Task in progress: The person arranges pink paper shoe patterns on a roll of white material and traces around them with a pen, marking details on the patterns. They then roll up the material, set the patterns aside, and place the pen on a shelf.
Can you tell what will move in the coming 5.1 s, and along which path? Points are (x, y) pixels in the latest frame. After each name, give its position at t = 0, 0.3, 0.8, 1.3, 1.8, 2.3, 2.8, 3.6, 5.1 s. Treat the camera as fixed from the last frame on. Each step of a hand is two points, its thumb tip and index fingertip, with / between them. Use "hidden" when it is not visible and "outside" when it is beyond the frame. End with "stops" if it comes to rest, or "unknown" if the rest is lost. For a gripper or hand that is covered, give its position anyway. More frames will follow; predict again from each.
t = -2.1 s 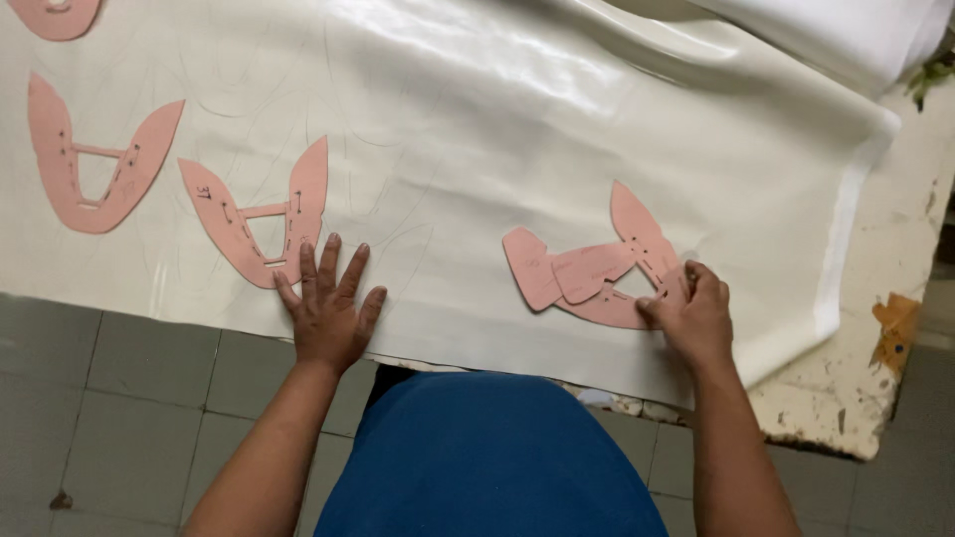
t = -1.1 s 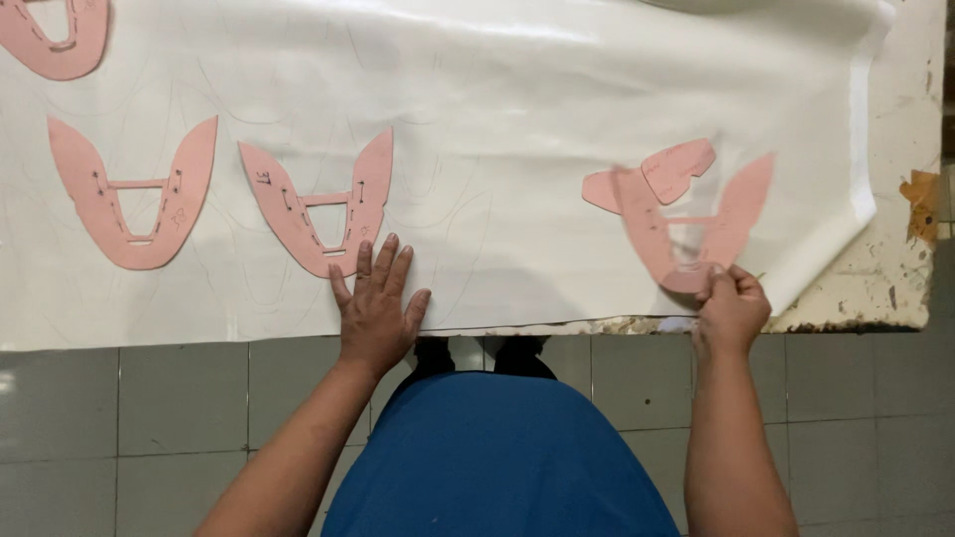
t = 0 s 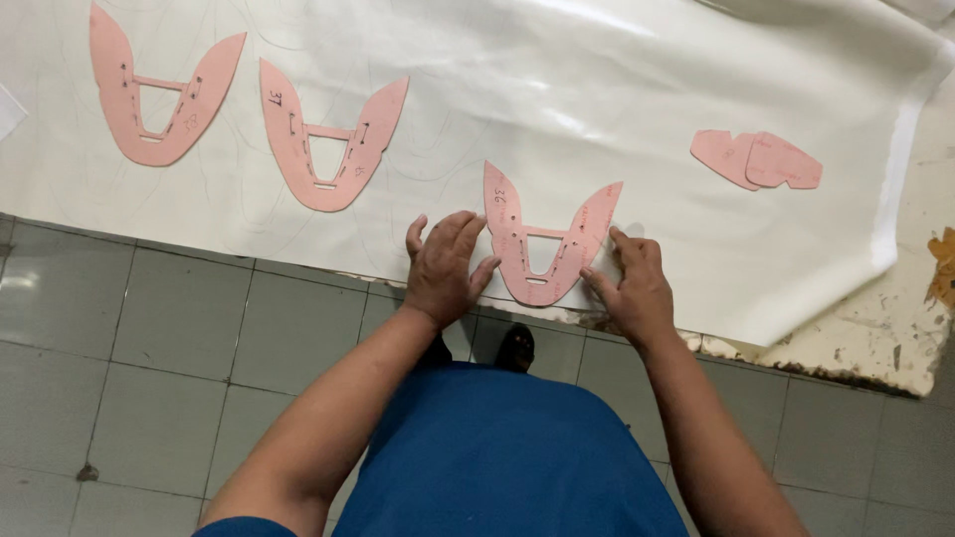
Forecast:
left hand: (501, 267)/(491, 219) (501, 276)/(499, 229) (518, 282)/(506, 220) (518, 278)/(508, 219) (520, 280)/(507, 222) (521, 282)/(507, 221) (522, 289)/(506, 224) (521, 270)/(519, 236) (548, 307)/(555, 287)
right hand: (587, 268)/(614, 230) (586, 276)/(615, 236) (598, 273)/(621, 237) (598, 272)/(623, 236) (600, 272)/(623, 237) (600, 272)/(623, 235) (599, 274)/(622, 237) (599, 276)/(623, 238) (516, 241)/(513, 239)

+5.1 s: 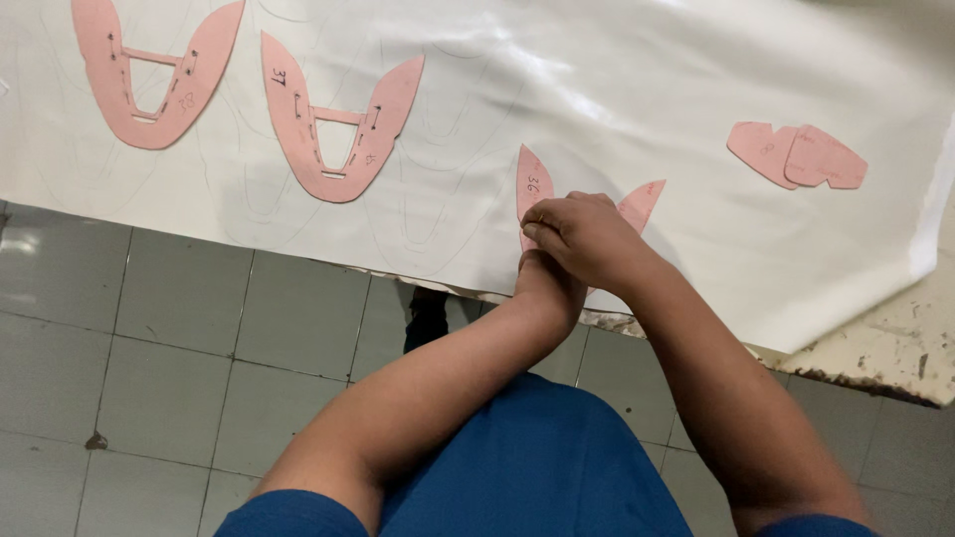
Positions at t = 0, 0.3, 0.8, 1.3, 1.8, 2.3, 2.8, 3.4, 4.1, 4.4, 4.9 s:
thin yellow pen: hidden hidden hidden hidden (580, 226) (571, 232) (614, 234) (615, 230) (673, 179) (677, 182) (643, 255)
left hand: (559, 295)/(566, 274) (560, 289)/(568, 268) (550, 272)/(551, 235) (552, 264)/(548, 235) (546, 261)/(545, 227) (544, 264)/(544, 237) (545, 261)/(543, 236) (552, 268)/(578, 224) stops
right hand: (532, 229)/(528, 226) (530, 233)/(527, 231) (521, 146)/(522, 150) (545, 151)/(540, 153) (584, 226)/(581, 222) (579, 247)/(576, 242) (616, 240)/(616, 238) (626, 232)/(625, 228) (684, 180)/(683, 179) (690, 181)/(690, 180) (648, 264)/(649, 257)

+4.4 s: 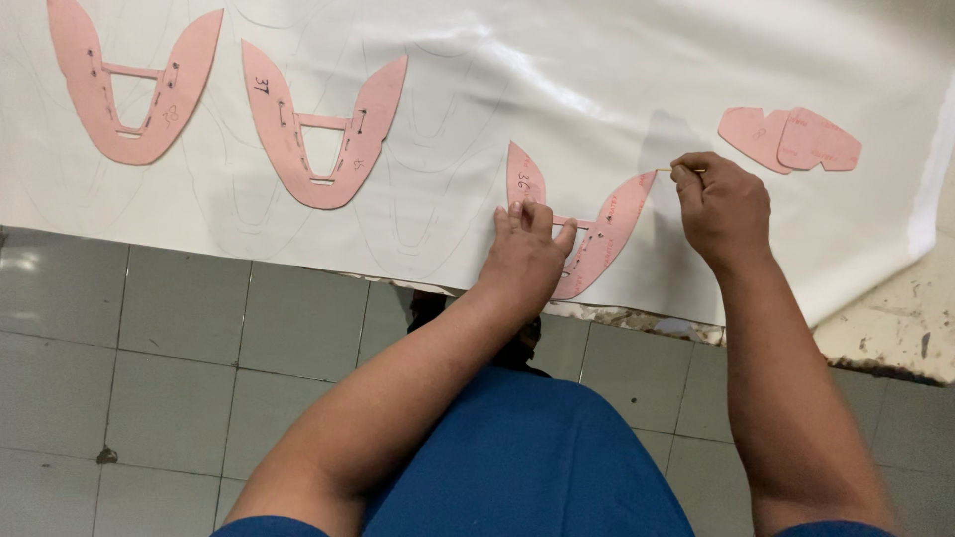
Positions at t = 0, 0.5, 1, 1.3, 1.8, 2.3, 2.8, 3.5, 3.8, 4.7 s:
thin yellow pen: (667, 170) (636, 246) hidden hidden hidden hidden hidden (571, 267) (566, 274) (601, 261)
left hand: (542, 263)/(569, 216) (540, 261)/(563, 219) (527, 252)/(532, 238) (527, 254)/(531, 236) (572, 271)/(568, 231) (583, 289)/(577, 263) (569, 272)/(561, 240) (536, 271)/(535, 239) (531, 265)/(530, 246) (530, 262)/(530, 243)
right hand: (680, 169)/(680, 168) (641, 254)/(642, 248) (557, 314)/(556, 304) (540, 282)/(537, 274) (549, 235)/(544, 228) (527, 259)/(523, 260) (519, 175)/(516, 178) (583, 272)/(580, 262) (577, 285)/(576, 278) (602, 270)/(603, 263)

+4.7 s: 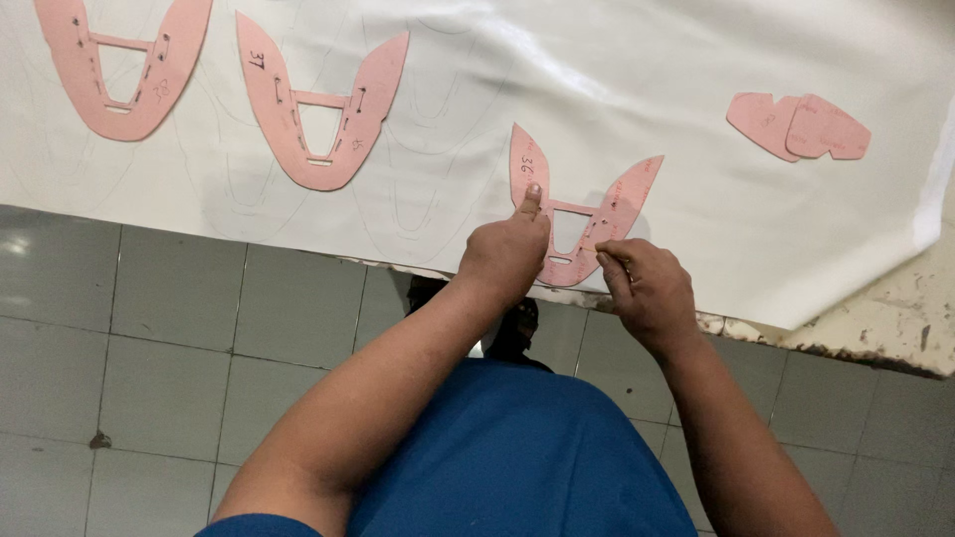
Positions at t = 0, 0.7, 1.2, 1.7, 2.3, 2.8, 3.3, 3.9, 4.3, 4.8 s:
thin yellow pen: (600, 251) (611, 244) (566, 241) (560, 254) (562, 231) (555, 211) (558, 190) (651, 207) (635, 212) (609, 220)
left hand: (527, 251)/(528, 232) (532, 265)/(531, 230) (531, 263)/(528, 233) (532, 262)/(527, 237) (535, 261)/(525, 235) (537, 262)/(527, 234) (537, 261)/(527, 235) (533, 244)/(563, 205) (534, 246)/(582, 207) (531, 247)/(578, 204)
right hand: (600, 260)/(602, 253) (602, 244)/(605, 238) (573, 251)/(569, 241) (565, 260)/(563, 250) (566, 238)/(564, 228) (563, 218)/(562, 212) (564, 192)/(564, 187) (653, 203)/(647, 199) (631, 211)/(632, 205) (617, 226)/(618, 222)

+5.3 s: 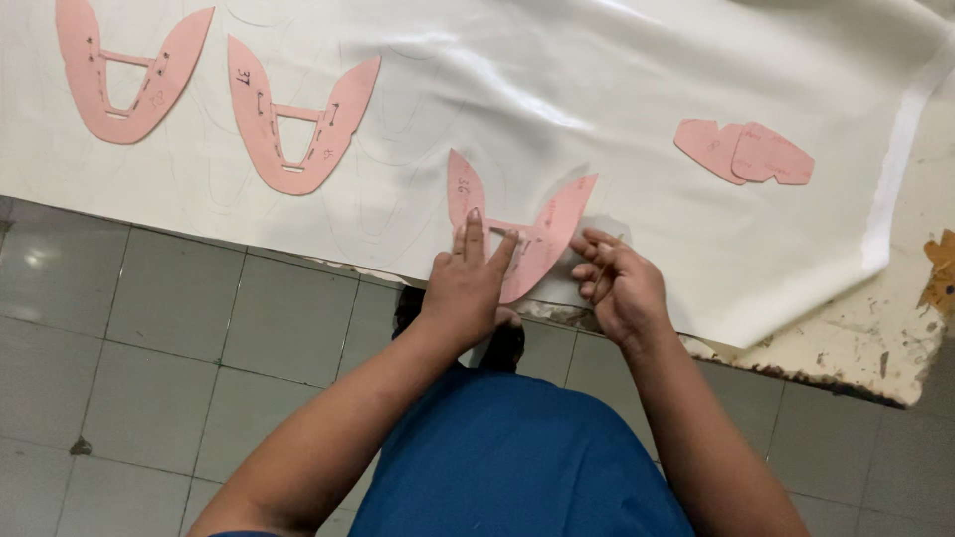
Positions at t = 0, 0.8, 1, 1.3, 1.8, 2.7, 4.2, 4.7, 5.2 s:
pink U-shaped shoe pattern marked 36: (515, 230) (570, 137) (569, 119) (564, 124) (559, 117) (557, 124) (557, 131) stops
thin yellow pen: (600, 257) (639, 172) (641, 159) (635, 164) (656, 163) (657, 169) stops
left hand: (511, 314)/(512, 229) (485, 232)/(476, 222) (484, 216)/(480, 187) (513, 194)/(511, 138) (504, 195)/(504, 146) (514, 208)/(507, 153) (507, 201)/(504, 154) (521, 231)/(504, 156) (517, 225)/(516, 155)
right hand: (601, 250)/(581, 234) (607, 170)/(614, 181) (615, 158)/(627, 169) (610, 167)/(632, 176) (617, 176)/(645, 136) (617, 183)/(645, 141) stops

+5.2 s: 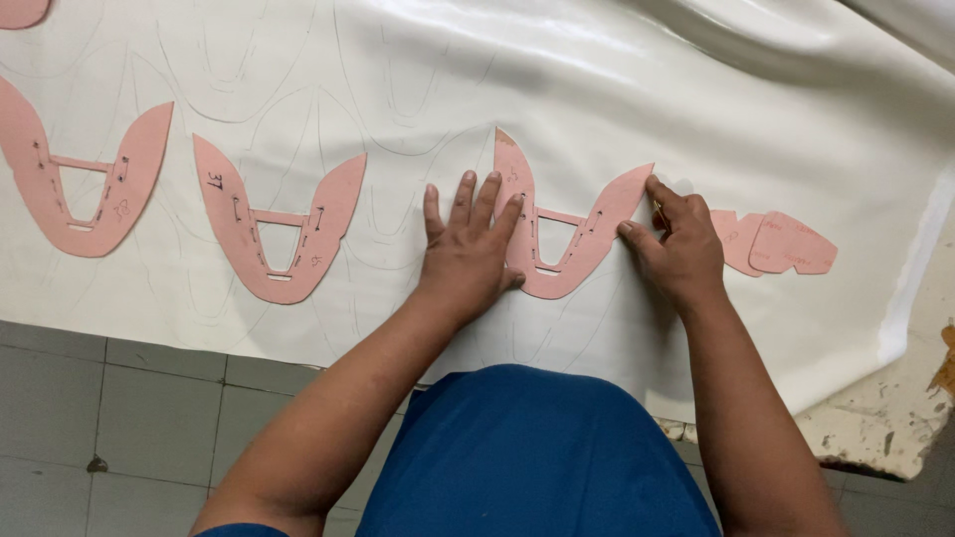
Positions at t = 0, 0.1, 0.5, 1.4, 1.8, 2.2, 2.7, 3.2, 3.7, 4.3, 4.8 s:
thin yellow pen: (660, 212) (662, 211) hidden hidden hidden (554, 205) (571, 220) (597, 236) (612, 217) (661, 163) (665, 203)
left hand: (516, 273)/(513, 198) (512, 257)/(514, 208) (545, 262)/(539, 223) (555, 251)/(532, 189) (547, 240)/(521, 187) (532, 249)/(525, 218) (530, 246)/(527, 224) (534, 251)/(529, 215) (555, 258)/(569, 216) (539, 253)/(568, 214) (544, 252)/(569, 213)
right hand: (621, 231)/(651, 184) (625, 224)/(654, 181) (568, 182)/(563, 173) (512, 114)/(512, 115) (534, 141)/(532, 143) (566, 209)/(564, 208) (571, 224)/(570, 220) (600, 249)/(602, 244) (622, 222)/(617, 213) (672, 161)/(670, 160) (661, 209)/(662, 204)

